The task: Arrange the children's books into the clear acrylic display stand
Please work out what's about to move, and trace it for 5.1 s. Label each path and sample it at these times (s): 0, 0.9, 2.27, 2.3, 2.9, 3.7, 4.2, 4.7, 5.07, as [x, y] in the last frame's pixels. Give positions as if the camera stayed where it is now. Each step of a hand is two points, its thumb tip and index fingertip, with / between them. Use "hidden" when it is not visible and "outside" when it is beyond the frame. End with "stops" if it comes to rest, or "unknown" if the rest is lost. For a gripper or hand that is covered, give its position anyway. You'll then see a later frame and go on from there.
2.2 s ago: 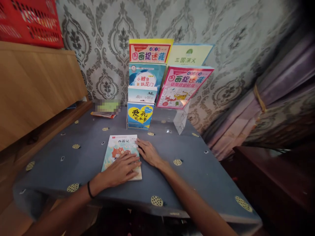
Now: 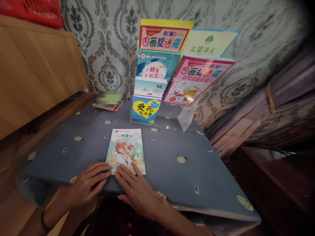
white Journey to the West book: [126, 150] [125, 151] [158, 143] [158, 143] [158, 143] [157, 142] [158, 140] [160, 143] [157, 143]
left hand: [103, 178]/[113, 174] [115, 146]/[109, 140] [143, 134]/[144, 135] [142, 135]/[144, 136] [138, 134]/[145, 136] [138, 134]/[144, 135] [139, 133]/[143, 136] [140, 128]/[145, 135] [138, 133]/[144, 134]
right hand: [116, 198]/[112, 174] [135, 164]/[134, 149] [181, 148]/[172, 142] [181, 148]/[172, 142] [175, 148]/[170, 148] [174, 150]/[170, 151] [175, 148]/[174, 155] [175, 145]/[168, 146] [174, 148]/[171, 151]

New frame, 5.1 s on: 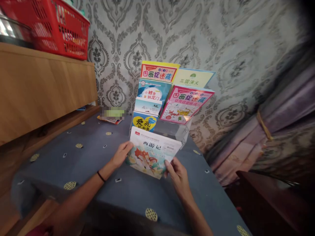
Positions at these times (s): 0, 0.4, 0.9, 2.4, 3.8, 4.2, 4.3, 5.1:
white Journey to the West book: [151, 154] [148, 153] [174, 127] [194, 98] [184, 105] stops
left hand: [134, 143]/[140, 145] [136, 143]/[140, 141] [161, 123]/[162, 123] [179, 94]/[178, 96] [171, 96]/[177, 85] [170, 97]/[175, 89] [170, 97]/[175, 91] [138, 119]/[140, 119]
right hand: [165, 160]/[163, 163] [165, 160]/[161, 159] [195, 131]/[186, 128] [212, 101]/[204, 98] [199, 110]/[197, 105] [198, 110]/[195, 104] [198, 111]/[194, 105] [189, 131]/[185, 138]

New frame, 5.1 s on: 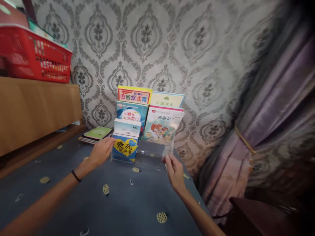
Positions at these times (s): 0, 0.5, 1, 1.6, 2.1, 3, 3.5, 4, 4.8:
green book with illustrated cover: [97, 132] [97, 132] [95, 132] [96, 131] [83, 152] [86, 169] [93, 175] [102, 185] [105, 187]
left hand: [113, 143]/[117, 142] [94, 145]/[94, 141] [101, 138]/[101, 138] [97, 135]/[97, 138] [91, 157]/[91, 159] [86, 179]/[87, 179] [85, 169]/[86, 164] [91, 175]/[94, 174] [99, 178]/[107, 173]
right hand: [166, 155]/[164, 163] [102, 191]/[106, 205] [97, 193]/[101, 206] [96, 194]/[100, 205] [96, 194]/[98, 206] [101, 187]/[100, 198] [102, 185]/[98, 187] [102, 192]/[99, 186] [99, 185]/[105, 172]

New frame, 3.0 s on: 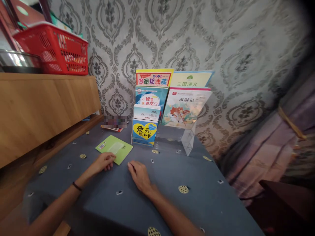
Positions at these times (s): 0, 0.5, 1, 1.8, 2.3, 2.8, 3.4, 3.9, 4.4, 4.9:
green book with illustrated cover: [114, 149] [121, 154] [130, 162] stops
left hand: [114, 157]/[114, 158] [112, 150]/[111, 147] [118, 155]/[120, 154] [124, 157]/[130, 154] [124, 157]/[130, 153] [124, 157]/[129, 153] [124, 156]/[127, 151] [127, 159]/[130, 154] [134, 162]/[140, 157] [136, 167]/[142, 162]
right hand: [128, 163]/[129, 171] [129, 162]/[126, 163] [129, 167]/[126, 163] [125, 162]/[129, 152] [127, 162]/[131, 152] [134, 163]/[138, 154] [138, 164]/[141, 154] stops

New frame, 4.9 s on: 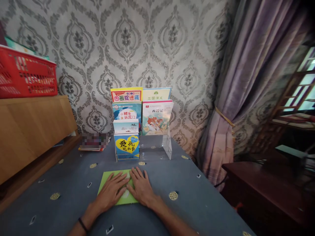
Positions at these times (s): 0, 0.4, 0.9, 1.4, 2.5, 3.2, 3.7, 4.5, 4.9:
green book with illustrated cover: [119, 186] [119, 186] [119, 186] [118, 184] [122, 199] stops
left hand: [125, 188]/[131, 180] [125, 209]/[130, 182] [126, 207]/[129, 188] [121, 196]/[125, 195] [127, 170]/[124, 177] [123, 186]/[129, 179] [121, 186]/[128, 182] [108, 189]/[115, 182] [102, 191]/[109, 183]
right hand: [127, 185]/[128, 172] [130, 190]/[130, 176] [134, 206]/[131, 186] [140, 195]/[135, 187] [140, 192]/[137, 192] [131, 189]/[129, 181] [122, 195]/[123, 177] [119, 196]/[120, 181] [106, 197]/[107, 182]

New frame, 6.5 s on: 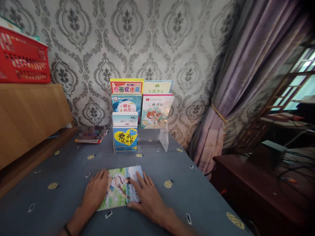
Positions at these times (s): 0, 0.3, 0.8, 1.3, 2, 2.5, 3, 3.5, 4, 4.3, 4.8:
green book with illustrated cover: [121, 186] [120, 187] [126, 185] stops
left hand: [102, 179]/[108, 173] [103, 177]/[105, 177] [116, 188]/[118, 190] [108, 174]/[113, 168] [107, 175]/[112, 167] [109, 173]/[113, 167] [111, 174]/[113, 168] [107, 174]/[111, 170] stops
right hand: [127, 205]/[129, 179] [133, 201]/[130, 180] [139, 171]/[130, 167] [117, 176]/[115, 168] [126, 177]/[128, 165] [127, 178]/[128, 166] [123, 176]/[122, 167] [111, 174]/[108, 169] [111, 173]/[109, 166] [111, 174]/[111, 164] [114, 172]/[117, 161]

